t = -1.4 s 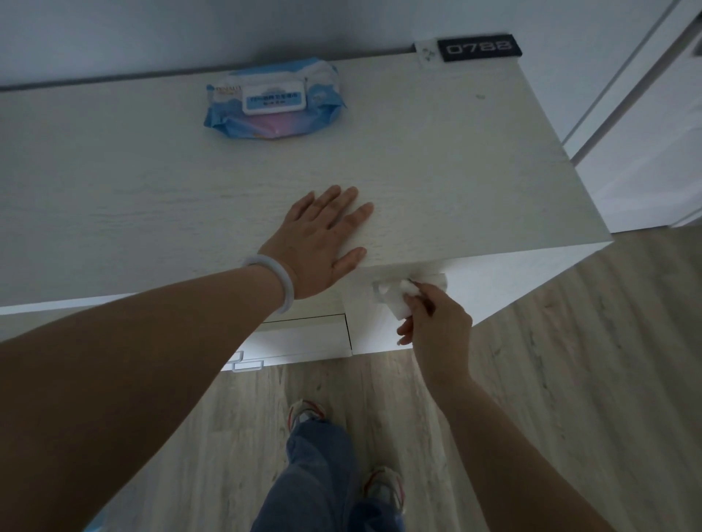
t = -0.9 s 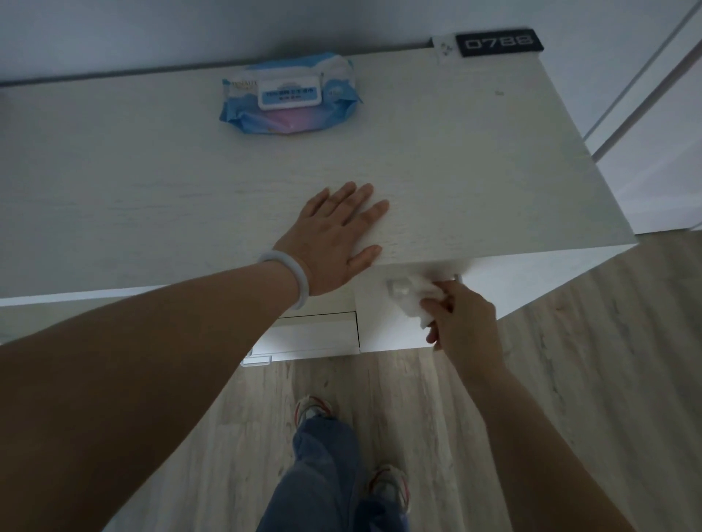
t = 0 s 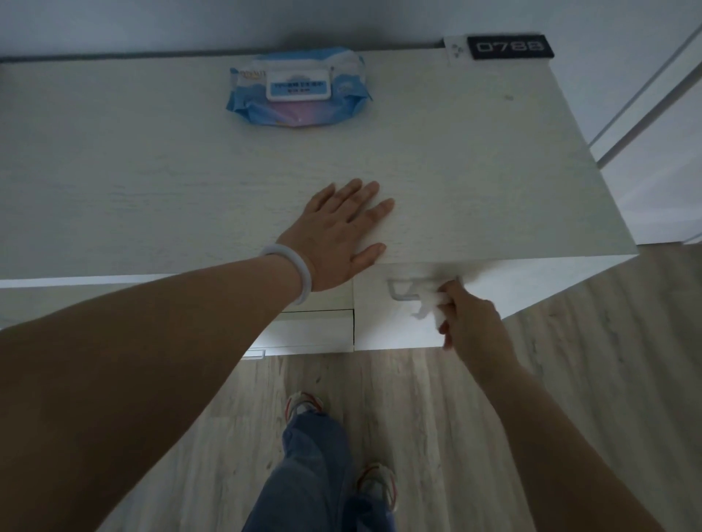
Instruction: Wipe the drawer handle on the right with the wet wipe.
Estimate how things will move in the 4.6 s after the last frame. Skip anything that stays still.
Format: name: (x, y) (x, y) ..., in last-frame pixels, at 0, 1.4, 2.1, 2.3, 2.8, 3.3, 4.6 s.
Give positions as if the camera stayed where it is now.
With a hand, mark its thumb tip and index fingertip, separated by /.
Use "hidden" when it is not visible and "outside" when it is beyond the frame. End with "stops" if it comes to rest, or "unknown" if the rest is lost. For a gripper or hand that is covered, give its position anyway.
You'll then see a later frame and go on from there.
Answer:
white wet wipe: (430, 301) (369, 295) (387, 301) (423, 302) (419, 299) (429, 303) (429, 306)
right hand: (449, 303)/(437, 304) (390, 287)/(387, 291) (405, 298)/(405, 289) (447, 288)/(446, 287) (437, 280)/(437, 276) (449, 296)/(449, 287) (459, 311)/(448, 295)

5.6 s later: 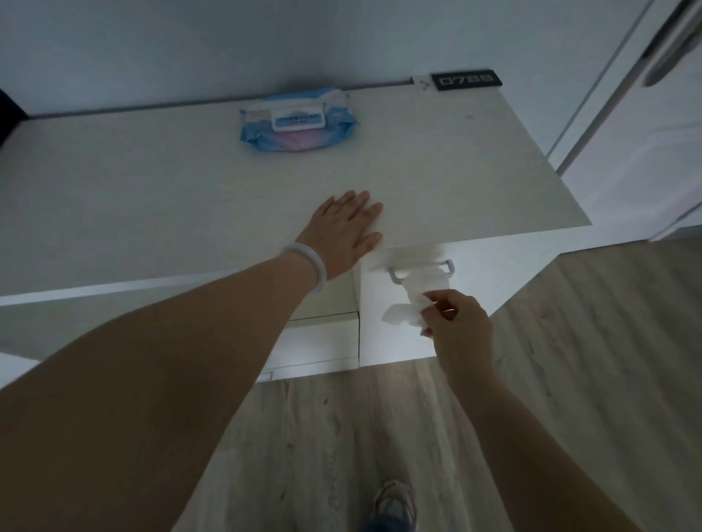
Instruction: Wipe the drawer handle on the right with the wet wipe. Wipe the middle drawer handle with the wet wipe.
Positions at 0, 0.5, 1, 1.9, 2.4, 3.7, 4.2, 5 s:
white wet wipe: (417, 296) (258, 414) (166, 376) (212, 351) (209, 349) (194, 346) (185, 368) (187, 362)
left hand: (375, 235)/(373, 206) (137, 469)/(159, 441) (100, 409)/(115, 378) (177, 338)/(192, 316) (176, 338)/(190, 316) (174, 337)/(185, 311) stops
right hand: (429, 304)/(423, 293) (269, 411)/(270, 406) (184, 377)/(182, 372) (217, 357)/(216, 345) (209, 356)/(209, 351) (180, 349)/(183, 356) (182, 358)/(182, 351) (188, 357)/(184, 362)

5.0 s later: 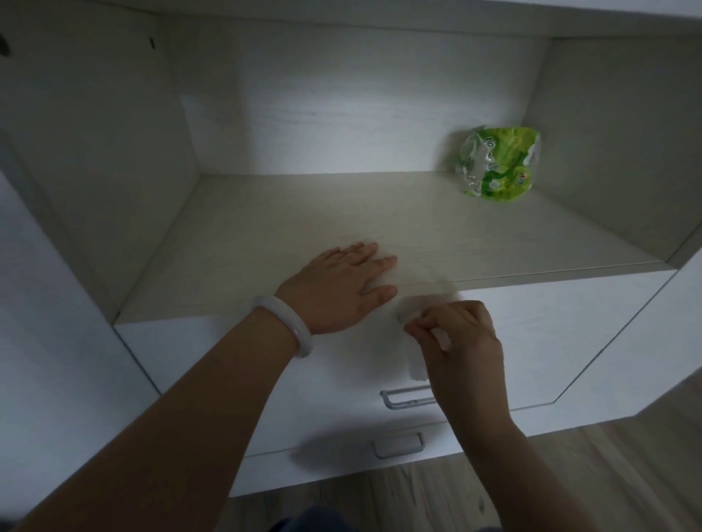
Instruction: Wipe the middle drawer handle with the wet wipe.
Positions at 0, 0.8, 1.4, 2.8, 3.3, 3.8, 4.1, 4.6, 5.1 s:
white wet wipe: (417, 335) (452, 339) (408, 334) (434, 347) (465, 336) (481, 330) (456, 338) (443, 330) (454, 335)
right hand: (411, 329)/(417, 330) (472, 313)/(466, 305) (402, 326)/(404, 320) (456, 333)/(445, 319) (480, 305)/(475, 303) (501, 312)/(491, 303) (469, 333)/(466, 327) (449, 333)/(441, 308) (465, 332)/(458, 316)

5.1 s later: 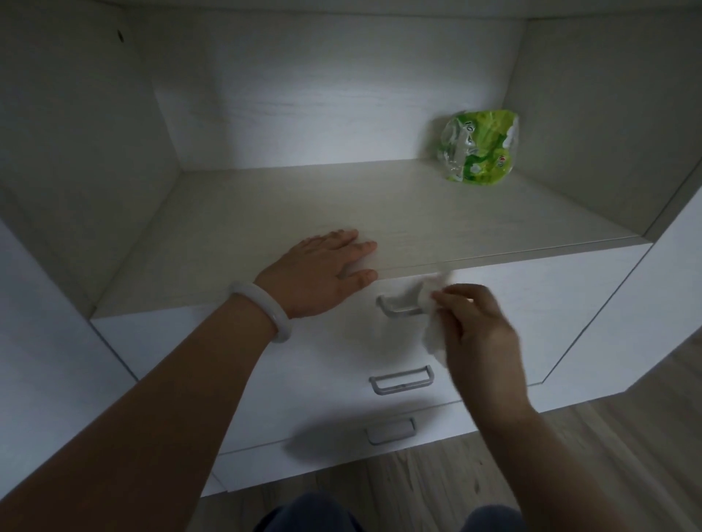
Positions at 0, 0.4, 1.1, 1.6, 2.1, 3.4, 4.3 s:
white wet wipe: (433, 316) (440, 326) (395, 341) (368, 317) (439, 331) (448, 307) (433, 317)
left hand: (371, 271)/(374, 237) (371, 270)/(374, 237) (372, 293)/(373, 238) (372, 270)/(374, 239) (374, 286)/(373, 238) stops
right hand: (444, 312)/(437, 297) (451, 312)/(444, 303) (402, 317)/(394, 308) (394, 289)/(399, 291) (440, 309)/(434, 305) (471, 287)/(462, 300) (445, 294)/(448, 301)

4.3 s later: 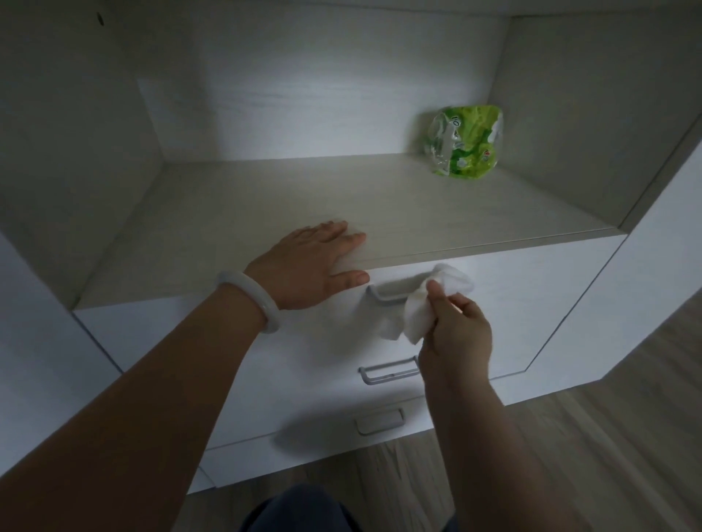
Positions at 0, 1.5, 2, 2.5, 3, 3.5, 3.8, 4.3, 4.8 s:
white wet wipe: (421, 306) (433, 288) (394, 313) (418, 315) (384, 330) (407, 316) (376, 329) (426, 356) (391, 369)
right hand: (433, 283)/(435, 291) (434, 282)/(443, 279) (393, 302)/(393, 298) (434, 305)/(428, 310) (400, 311)/(380, 309) (418, 311)/(403, 291) (391, 316)/(378, 296) (436, 372)/(427, 363) (391, 375)/(387, 365)

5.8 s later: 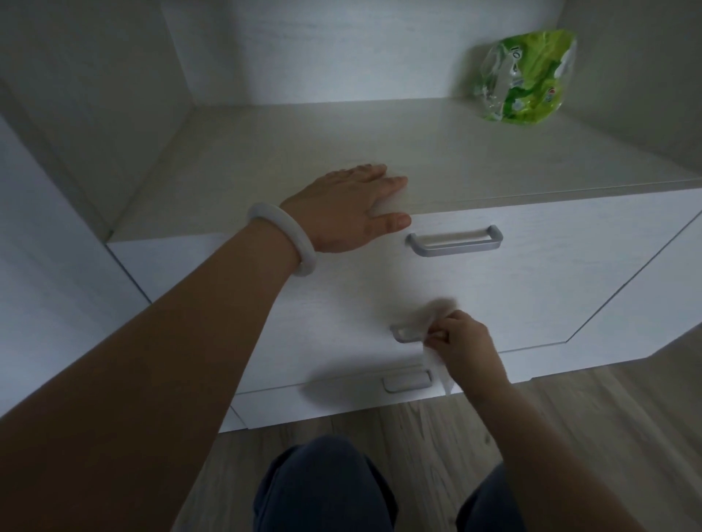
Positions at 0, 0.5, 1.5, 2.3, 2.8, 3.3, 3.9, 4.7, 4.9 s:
white wet wipe: (435, 347) (416, 347) (431, 350) (375, 339) (408, 336) (416, 336) (429, 328) (432, 348) (470, 328)
right hand: (430, 338)/(429, 335) (421, 345)/(415, 342) (437, 340)/(425, 328) (389, 343)/(393, 327) (398, 343)/(397, 334) (427, 336)/(416, 331) (424, 326)/(457, 323) (435, 348)/(435, 349) (480, 340)/(476, 324)

